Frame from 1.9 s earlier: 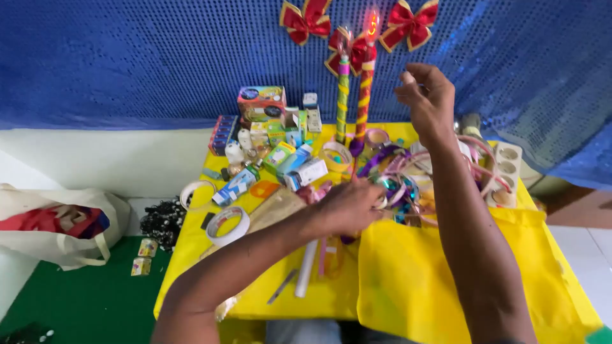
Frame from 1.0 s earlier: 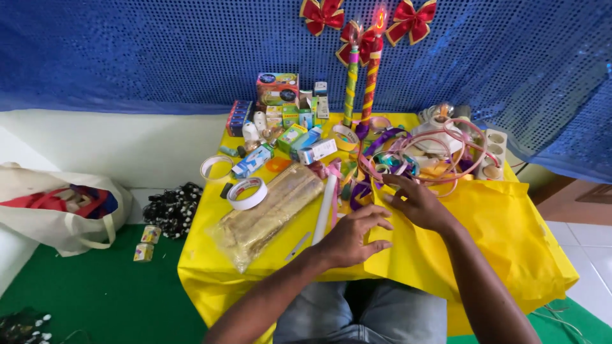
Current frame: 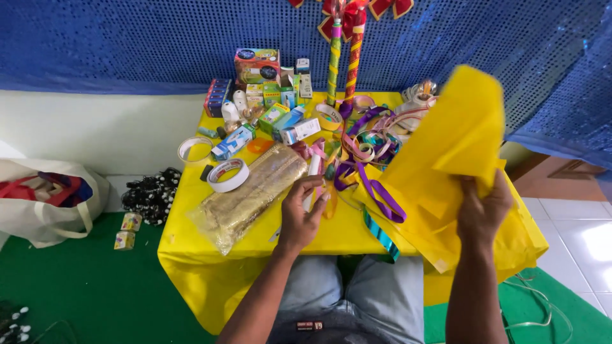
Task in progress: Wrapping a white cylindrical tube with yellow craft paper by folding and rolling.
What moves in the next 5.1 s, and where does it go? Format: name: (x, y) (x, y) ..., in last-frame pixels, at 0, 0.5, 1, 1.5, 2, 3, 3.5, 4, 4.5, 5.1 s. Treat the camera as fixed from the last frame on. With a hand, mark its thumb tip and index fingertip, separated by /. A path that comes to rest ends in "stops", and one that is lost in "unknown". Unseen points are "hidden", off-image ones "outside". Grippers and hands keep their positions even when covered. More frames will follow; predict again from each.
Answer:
white cylindrical tube: (311, 182) (312, 181) (311, 178) (318, 171) (312, 138) (330, 177) (331, 178) (348, 172) (317, 133) (347, 182)
rectangular yellow paper sheet: (459, 129) (420, 124) (427, 139) (383, 128) (360, 177) (352, 174) (348, 172) (344, 165) (347, 136) (337, 170)
shiny teal ribbon: (381, 235) (381, 235) (381, 235) (381, 235) (381, 235) (381, 235) (384, 216) (389, 208) (395, 208) (403, 209)
purple satin ribbon: (373, 191) (373, 191) (373, 191) (373, 191) (373, 191) (373, 191) (393, 206) (389, 198) (378, 189) (409, 197)
left hand: (326, 194)/(323, 183) (321, 192)/(320, 186) (310, 203)/(307, 183) (311, 184)/(304, 165) (306, 142)/(294, 122) (335, 179)/(322, 159) (337, 179)/(326, 159) (360, 208)/(360, 172) (333, 156)/(332, 153) (356, 215)/(352, 201)
right hand: (466, 170)/(470, 172) (428, 168)/(438, 160) (446, 171)/(451, 165) (388, 168)/(404, 150) (333, 217)/(340, 198) (391, 229)/(400, 204) (366, 223)/(370, 205) (371, 212)/(373, 199) (343, 198)/(346, 186) (443, 194)/(464, 184)

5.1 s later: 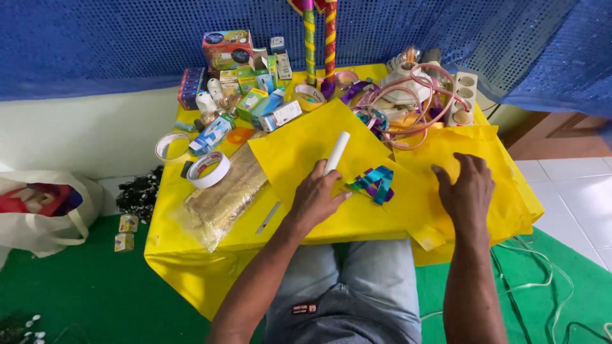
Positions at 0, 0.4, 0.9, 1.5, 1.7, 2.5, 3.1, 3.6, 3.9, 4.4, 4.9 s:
white cylindrical tube: (333, 162) (325, 157) (361, 174) (356, 176) (354, 174) (342, 177) (299, 147) (281, 130) (286, 135) (285, 113) (273, 133)
irregularly cut yellow paper sheet: (469, 172) (471, 173) (460, 149) (533, 127) (531, 121) (485, 149) (406, 116) (346, 164) (344, 165) (337, 126) (310, 108)
left hand: (346, 196)/(341, 182) (343, 191)/(336, 176) (375, 209)/(366, 193) (369, 213)/(362, 196) (365, 213)/(360, 195) (358, 203)/(361, 178) (318, 150)/(313, 142) (310, 158)/(296, 143) (302, 165)/(297, 155) (292, 104)/(290, 110) (269, 122)/(273, 122)
right hand: (435, 166)/(456, 153) (442, 170)/(455, 168) (485, 133)/(490, 144) (579, 129)/(567, 141) (574, 122)/(568, 128) (498, 141)/(501, 134) (400, 136)/(400, 127) (385, 162)/(398, 139) (387, 161)/(389, 145) (424, 116)/(424, 108) (363, 153)/(362, 143)

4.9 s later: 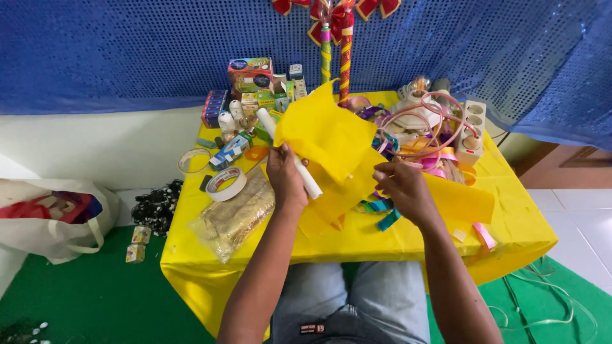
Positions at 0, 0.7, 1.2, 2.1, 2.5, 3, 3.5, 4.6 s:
white cylindrical tube: (289, 153) (291, 165) (290, 171) (315, 189) (286, 166) (358, 146) (400, 145) (409, 157)
rectangular yellow paper sheet: (330, 203) (330, 203) (330, 203) (330, 203) (330, 203) (330, 203) (280, 183) (287, 189)
irregularly cut yellow paper sheet: (325, 132) (326, 138) (322, 146) (360, 158) (358, 166) stops
left hand: (286, 143)/(289, 144) (294, 159)/(295, 158) (293, 163)/(292, 160) (312, 164)/(320, 170) (301, 162)/(296, 155) (343, 144)/(347, 138) (325, 167)/(310, 148) (275, 157)/(274, 150)
right hand: (374, 175)/(373, 165) (376, 178)/(373, 167) (411, 174)/(416, 165) (389, 193)/(378, 193) (390, 207)/(387, 204) (359, 190)/(358, 171) (381, 185)/(390, 163) (384, 195)/(397, 174)

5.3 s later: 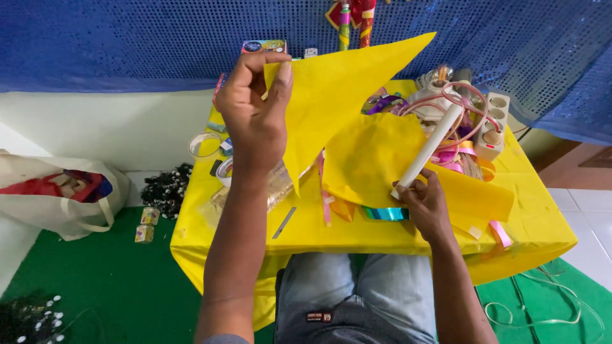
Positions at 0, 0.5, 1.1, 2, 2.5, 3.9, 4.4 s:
white cylindrical tube: (427, 151) (363, 142) (331, 157) (318, 153) hidden hidden hidden
rectangular yellow paper sheet: (335, 96) (383, 157) (375, 157) (349, 138) (343, 144) (354, 147) (355, 139)
left hand: (285, 68)/(290, 63) (323, 111)/(331, 108) (331, 122)/(317, 100) (299, 121)/(290, 109) (302, 122)/(292, 107) (332, 125)/(326, 128) (327, 125)/(324, 124)
right hand: (401, 185)/(412, 171) (366, 193)/(373, 165) (338, 202)/(339, 177) (336, 198)/(337, 180) (354, 186)/(348, 178) (363, 183)/(361, 176) (362, 181)/(367, 169)

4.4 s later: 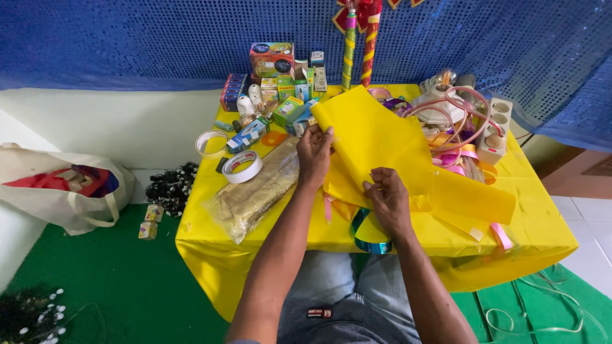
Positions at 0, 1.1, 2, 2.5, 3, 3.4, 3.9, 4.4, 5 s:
white cylindrical tube: hidden hidden hidden (356, 187) (355, 190) (352, 185) (389, 135) (376, 128) (373, 124)
rectangular yellow paper sheet: (361, 139) (357, 144) (354, 131) (355, 129) (353, 130) (356, 133) (345, 147) (346, 154) (331, 158)
left hand: (333, 127)/(329, 126) (332, 128)/(332, 128) (316, 122)/(337, 122) (310, 124)/(337, 123) (306, 124)/(333, 118) (314, 124)/(328, 116) (299, 124)/(329, 120) (297, 124)/(336, 117) (294, 131)/(335, 119)
right hand: (366, 182)/(371, 170) (357, 192)/(363, 176) (360, 189)/(363, 173) (353, 196)/(352, 178) (360, 194)/(353, 181) (352, 196)/(347, 176) (388, 175)/(385, 162) (385, 158)/(375, 156) (387, 152)/(389, 144)

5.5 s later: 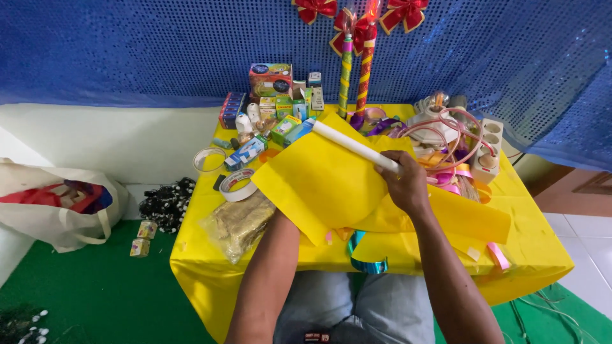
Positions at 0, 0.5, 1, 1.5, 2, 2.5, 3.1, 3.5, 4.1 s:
white cylindrical tube: (356, 146) (350, 144) (355, 159) (352, 158) (348, 154) (357, 158) (363, 165) (366, 164) (358, 164)
rectangular yellow paper sheet: (325, 180) (344, 196) (341, 206) (350, 206) (352, 203) (352, 210) (356, 212) (361, 213) (364, 208)
left hand: (305, 159)/(337, 150) (320, 155)/(343, 147) (322, 154)/(329, 140) (329, 151)/(324, 148) (324, 149)/(320, 143) (331, 149)/(328, 148) (336, 164)/(328, 153) (336, 165)/(333, 155) (332, 162)/(333, 160)
right hand: (376, 167)/(382, 155) (379, 158)/(377, 141) (385, 170)/(384, 154) (381, 169)/(387, 142) (392, 163)/(392, 151) (401, 167)/(398, 157) (406, 167)/(403, 161) (411, 164)/(406, 158) (403, 167)/(404, 166)

